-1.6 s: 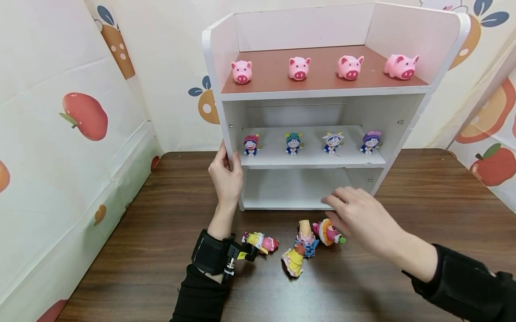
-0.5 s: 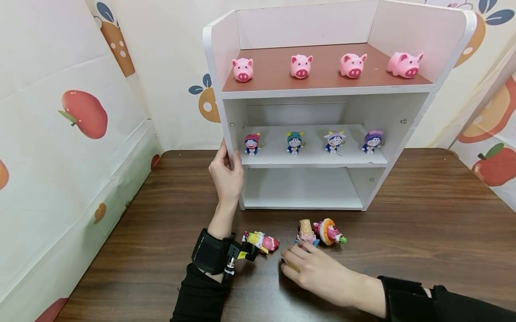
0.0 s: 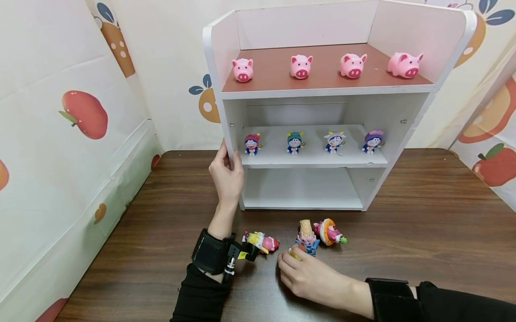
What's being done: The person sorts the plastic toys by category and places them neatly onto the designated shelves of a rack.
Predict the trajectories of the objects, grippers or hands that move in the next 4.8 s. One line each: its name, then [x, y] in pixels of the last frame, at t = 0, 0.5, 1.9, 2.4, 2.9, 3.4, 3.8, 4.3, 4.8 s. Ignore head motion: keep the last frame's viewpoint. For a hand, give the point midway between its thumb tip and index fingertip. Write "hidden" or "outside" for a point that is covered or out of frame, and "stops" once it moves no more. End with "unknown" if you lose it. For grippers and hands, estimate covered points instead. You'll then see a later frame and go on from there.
yellow cake toy with pink and red top: [294, 256] hidden [310, 261] [312, 262] [309, 265] [310, 262] [324, 238] [337, 203] [341, 187]
right hand: [286, 275] [291, 275] [311, 268] [308, 265] [307, 268] [313, 265] [321, 240] [338, 204] [342, 189]

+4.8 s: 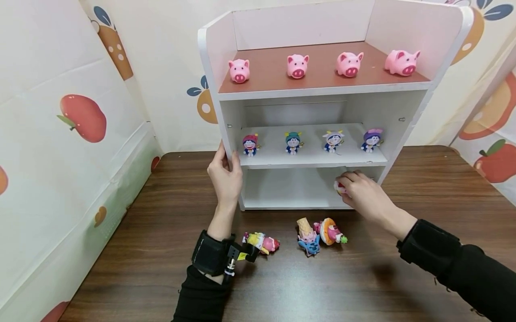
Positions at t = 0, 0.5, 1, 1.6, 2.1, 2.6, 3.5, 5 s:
right hand: [342, 188] [344, 185] [346, 188] [346, 186] [336, 196] [331, 220] [338, 239] [332, 234]

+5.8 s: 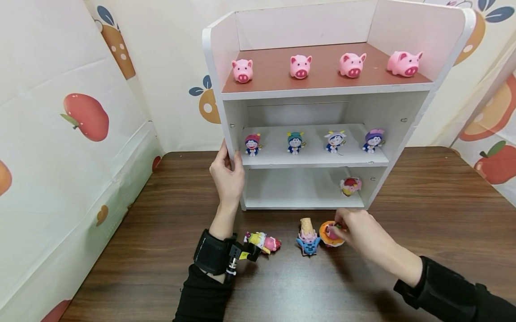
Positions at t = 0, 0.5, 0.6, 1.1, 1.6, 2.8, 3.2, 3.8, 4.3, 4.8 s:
pink bear toy in orange donut: [331, 233] [334, 231] [334, 231] [335, 231] [333, 222] [323, 188] stops
right hand: [335, 230] [336, 227] [336, 227] [336, 227] [334, 217] [324, 180] [323, 179] [323, 180] [325, 191] [312, 227]

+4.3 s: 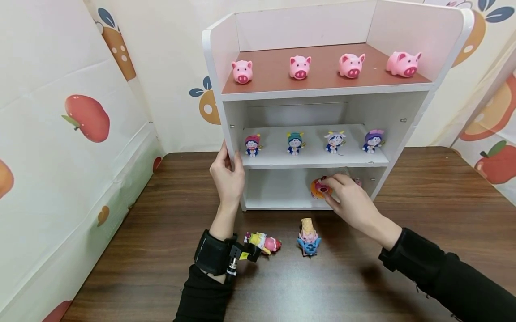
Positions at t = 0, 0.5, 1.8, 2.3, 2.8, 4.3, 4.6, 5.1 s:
blue ice cream cone toy: [308, 237] [308, 237] [306, 241] [307, 245] [308, 236] [308, 228] [307, 225] [296, 206]
right hand: [325, 191] [312, 227] [305, 246] [304, 251] [307, 234] [306, 227] [305, 225] [293, 203]

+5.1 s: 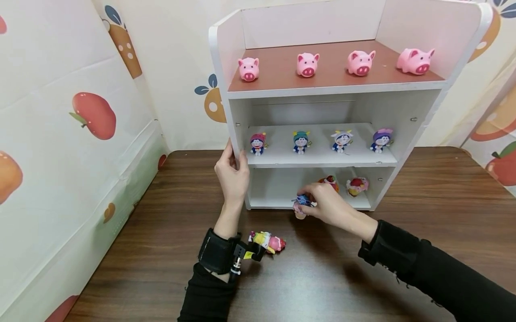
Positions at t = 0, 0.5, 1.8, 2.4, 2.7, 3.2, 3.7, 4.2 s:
blue ice cream cone toy: [302, 206] [296, 189] stops
right hand: [298, 202] [292, 188] [299, 183] [340, 177] [385, 150] [429, 132] [408, 133] [409, 134]

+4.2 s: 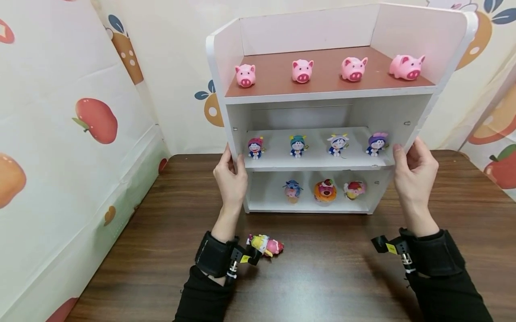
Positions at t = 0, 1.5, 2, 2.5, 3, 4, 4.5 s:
pink bear toy in yellow cup: [266, 245] [266, 245] [280, 247] [281, 246] [279, 248] [275, 239] [268, 239]
left hand: [237, 146] [281, 238] [271, 261] [268, 255] [268, 252] [276, 246] [266, 244]

